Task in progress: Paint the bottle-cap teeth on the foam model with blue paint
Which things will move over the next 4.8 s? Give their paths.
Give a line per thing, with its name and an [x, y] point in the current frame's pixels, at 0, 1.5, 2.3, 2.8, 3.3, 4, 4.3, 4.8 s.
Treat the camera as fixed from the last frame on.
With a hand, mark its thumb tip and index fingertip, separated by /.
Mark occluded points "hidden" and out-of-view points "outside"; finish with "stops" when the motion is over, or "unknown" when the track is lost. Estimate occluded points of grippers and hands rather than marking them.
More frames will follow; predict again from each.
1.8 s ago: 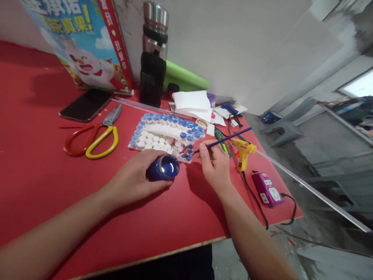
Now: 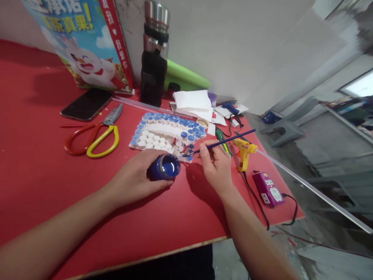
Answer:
thin blue paintbrush: [221, 142] [225, 143] [231, 142] [224, 140] [223, 139] [221, 140] [219, 140] [222, 140]
right hand: [202, 147]/[199, 151] [205, 143]/[204, 152] [209, 143]/[206, 151] [208, 140]/[205, 149] [209, 138]/[206, 147] [204, 140]/[201, 146] stops

